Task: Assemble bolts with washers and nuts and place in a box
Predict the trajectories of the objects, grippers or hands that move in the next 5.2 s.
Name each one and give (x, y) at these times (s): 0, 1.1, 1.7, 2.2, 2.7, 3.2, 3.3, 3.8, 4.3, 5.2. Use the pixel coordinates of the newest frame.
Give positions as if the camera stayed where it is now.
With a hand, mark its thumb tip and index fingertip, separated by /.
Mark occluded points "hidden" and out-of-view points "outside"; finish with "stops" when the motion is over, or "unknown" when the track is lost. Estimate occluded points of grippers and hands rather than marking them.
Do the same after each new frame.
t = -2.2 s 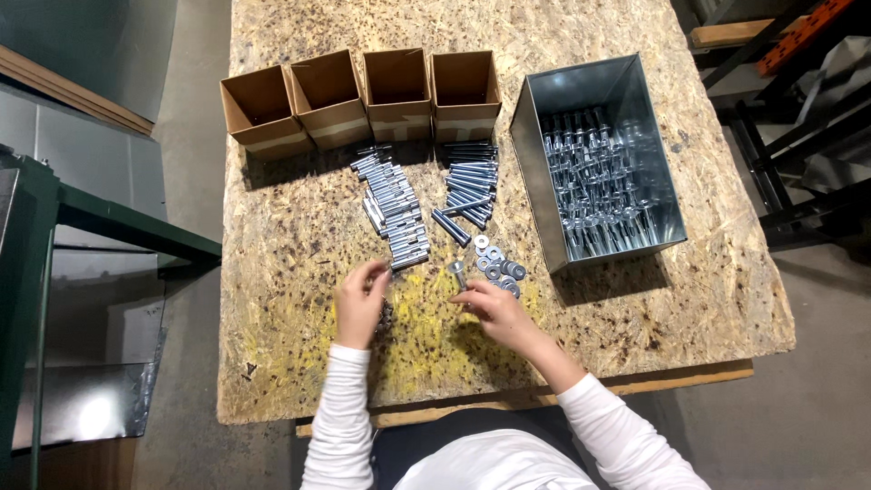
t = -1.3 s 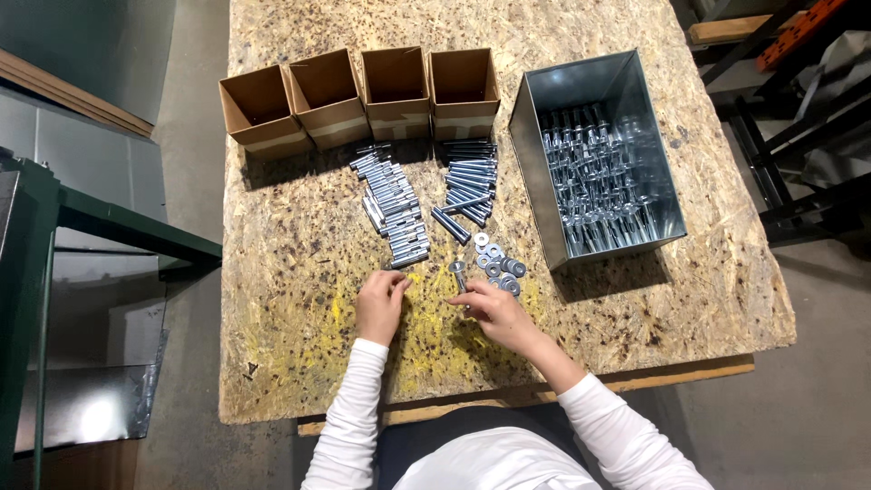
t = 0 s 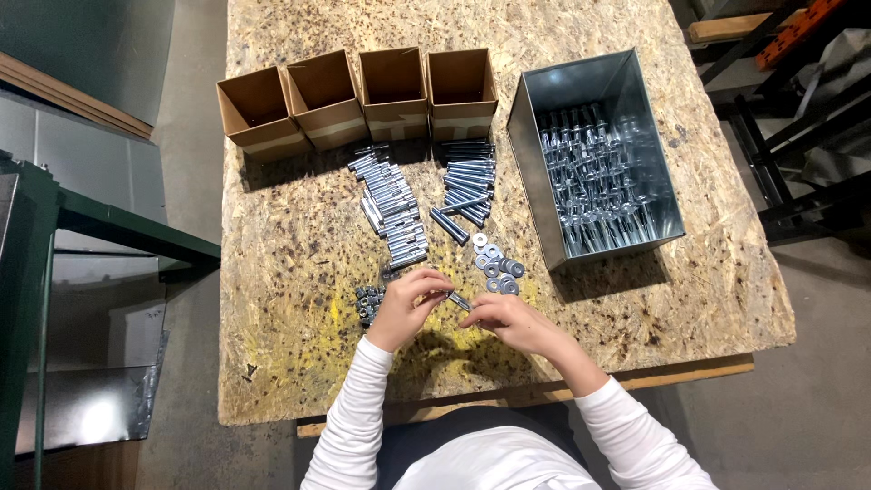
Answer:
steel bolt with sleeve and washer: (459, 301) (516, 299) (552, 281) (582, 267) (608, 192) (586, 210) (601, 191) (659, 153) (620, 216) hidden
left hand: (447, 293)/(453, 288) (509, 286)/(511, 282) (549, 266)/(528, 278) (572, 248)/(559, 256) (551, 205)/(555, 200) (520, 256)/(526, 258) (522, 254)/(526, 257) (533, 308)/(537, 312) (536, 283)/(540, 291) (490, 266)/(508, 275)
right hand: (478, 324)/(464, 328) (529, 329)/(521, 330) (570, 308)/(570, 313) (595, 287)/(580, 267) (603, 204)/(604, 157) (583, 212)/(578, 197) (601, 186)/(597, 171) (660, 137)/(655, 127) (618, 228)/(613, 215) (594, 230)/(587, 222)

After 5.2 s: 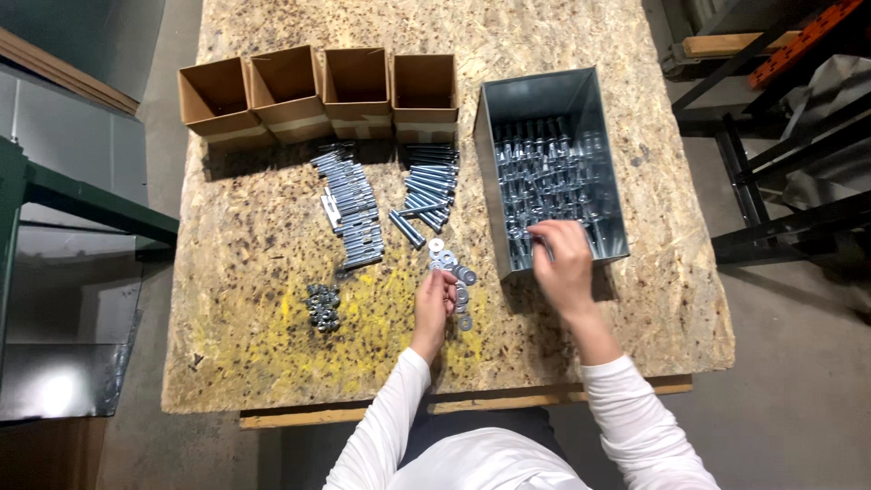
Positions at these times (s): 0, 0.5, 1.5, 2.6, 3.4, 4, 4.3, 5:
steel bolt: (423, 210) (413, 211) (420, 251) (429, 292) (501, 299) (486, 303) (456, 304) (400, 306)
steel sleeve: (363, 261) (363, 261) (364, 269) (423, 283) (498, 293) (484, 297) (454, 299) (398, 304)
flat steel washer: hidden hidden hidden hidden hidden (458, 298) (440, 287) (383, 296)
left hand: (436, 270)/(454, 281) (378, 276)/(382, 277) (358, 277)/(356, 271) (435, 305)/(434, 288) (459, 324)/(465, 313) (461, 308)/(460, 303) (436, 289)/(439, 281) (378, 300)/(380, 291)
right hand: (536, 242)/(527, 234) (434, 219)/(427, 204) (428, 257)/(422, 244) (441, 308)/(439, 293) (508, 315)/(509, 300) (495, 323)/(494, 307) (469, 321)/(468, 305) (415, 318)/(412, 302)

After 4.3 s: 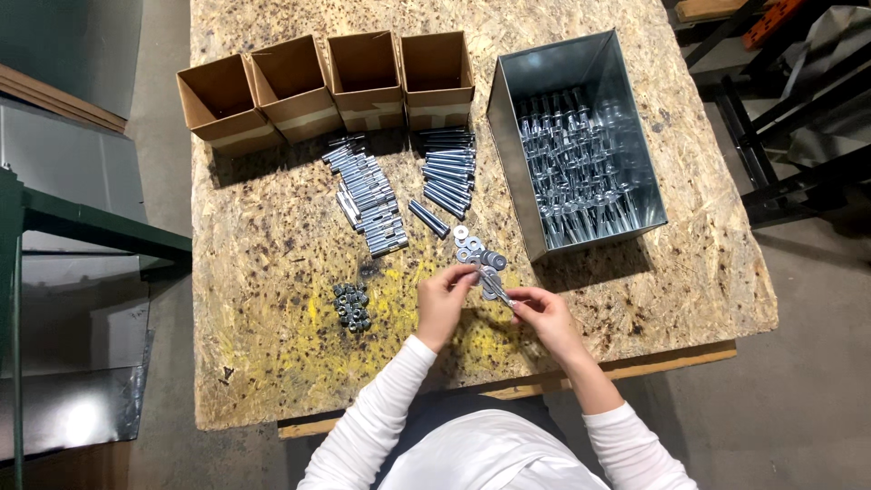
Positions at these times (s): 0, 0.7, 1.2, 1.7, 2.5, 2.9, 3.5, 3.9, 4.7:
steel bolt: (497, 290) (440, 297) (426, 291) (436, 292) (436, 292) (444, 292) stops
steel sleeve: (493, 286) (436, 296) (421, 287) (431, 288) (431, 290) (440, 291) stops
flat steel washer: (479, 274) (421, 289) (409, 280) (419, 279) (418, 281) (420, 281) (423, 282) stops
left hand: (475, 277)/(477, 268) (418, 293)/(420, 283) (393, 284)/(395, 268) (367, 288)/(359, 285) (416, 276)/(413, 273) (425, 284)/(418, 277) (423, 289)/(424, 280) (423, 285)/(423, 271) (423, 282)/(421, 282)
right hand: (511, 306)/(508, 290) (455, 309)/(450, 293) (443, 303)/(438, 290) (453, 305)/(448, 293) (453, 305)/(448, 292) (464, 298)/(453, 284) stops

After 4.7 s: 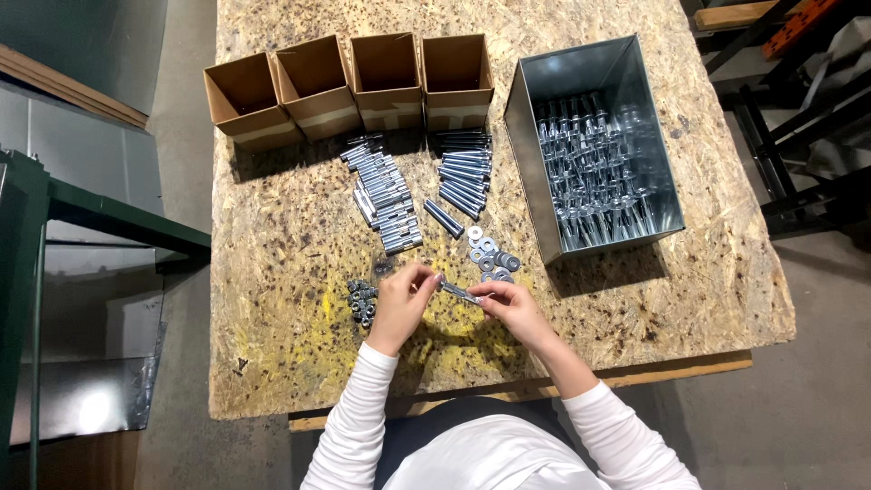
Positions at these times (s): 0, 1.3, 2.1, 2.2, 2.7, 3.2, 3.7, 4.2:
steel bolt: (460, 293) (469, 295) (610, 142) (605, 136) (575, 154) (588, 145) (585, 138) (579, 150)
left hand: (439, 279)/(437, 279) (450, 280)/(443, 294) (452, 283)/(459, 286) (452, 284)/(458, 288) (442, 287)/(448, 293) stops
right hand: (477, 300)/(468, 284) (484, 301)/(475, 287) (599, 161)/(603, 131) (601, 149)/(608, 121) (568, 162)/(568, 145) (596, 161)/(588, 128) (584, 146)/(579, 130) (579, 156)/(573, 139)

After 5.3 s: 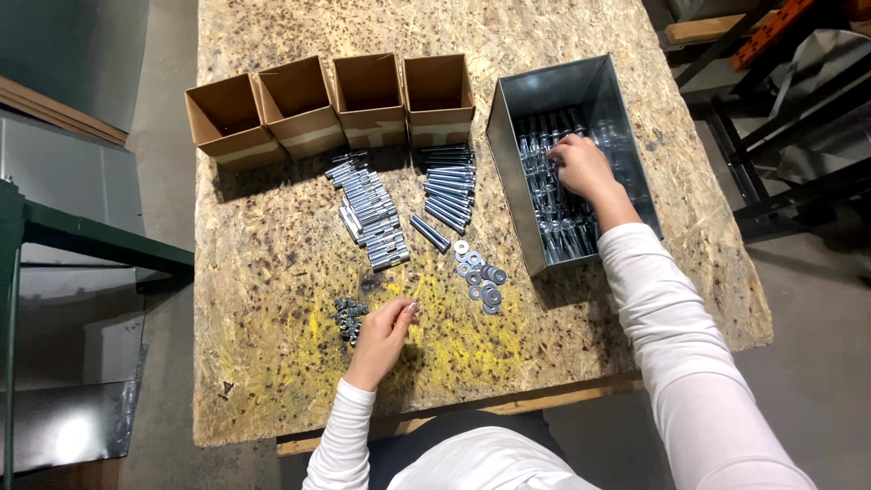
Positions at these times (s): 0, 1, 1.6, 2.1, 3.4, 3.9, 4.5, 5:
steel bolt: (429, 234) (429, 234) (440, 241) (446, 299) (513, 302) (505, 304) (459, 315) (442, 306)
steel sleeve: hidden (389, 262) (394, 259) (397, 256) (510, 297) (502, 298) (456, 311) (438, 302)
flat steel washer: hidden hidden hidden hidden hidden (474, 298) (447, 302) (430, 295)
left hand: (412, 308)/(419, 313) (391, 288)/(392, 287) (388, 275)/(382, 266) (406, 274)/(401, 264) (485, 300)/(472, 288) (479, 306)/(472, 297) (444, 308)/(446, 298) (367, 315)/(347, 293)
right hand: (562, 164)/(550, 157) (450, 237)/(444, 229) (450, 262)/(459, 262) (458, 322)/(451, 306) (519, 323)/(520, 310) (509, 324)/(512, 312) (467, 332)/(468, 318) (452, 327)/(454, 313)

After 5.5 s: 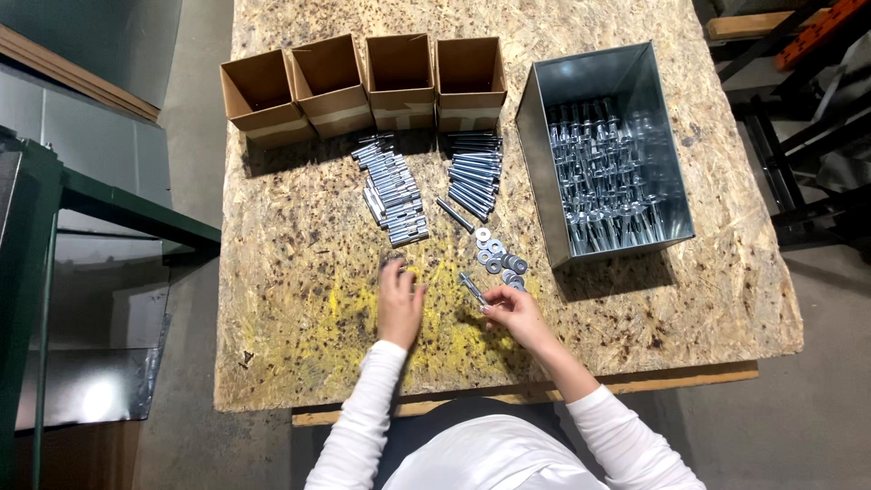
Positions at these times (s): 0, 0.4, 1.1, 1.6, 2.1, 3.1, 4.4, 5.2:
pile of hex nuts: (400, 284) (452, 265) (449, 260) (444, 268) stops
left hand: (423, 284)/(416, 277) (467, 277)/(463, 266) (459, 274)/(455, 262) (468, 276)/(465, 268) (463, 276)/(464, 264) (470, 282)/(476, 270) (467, 279)/(471, 267) (469, 281)/(476, 275)
right hand: (483, 310)/(486, 297) (492, 309)/(494, 296) (497, 309)/(499, 297) (491, 308)/(493, 297) (496, 305)/(494, 292) (500, 305)/(499, 291) (492, 310)/(491, 297) (492, 311)/(490, 297)

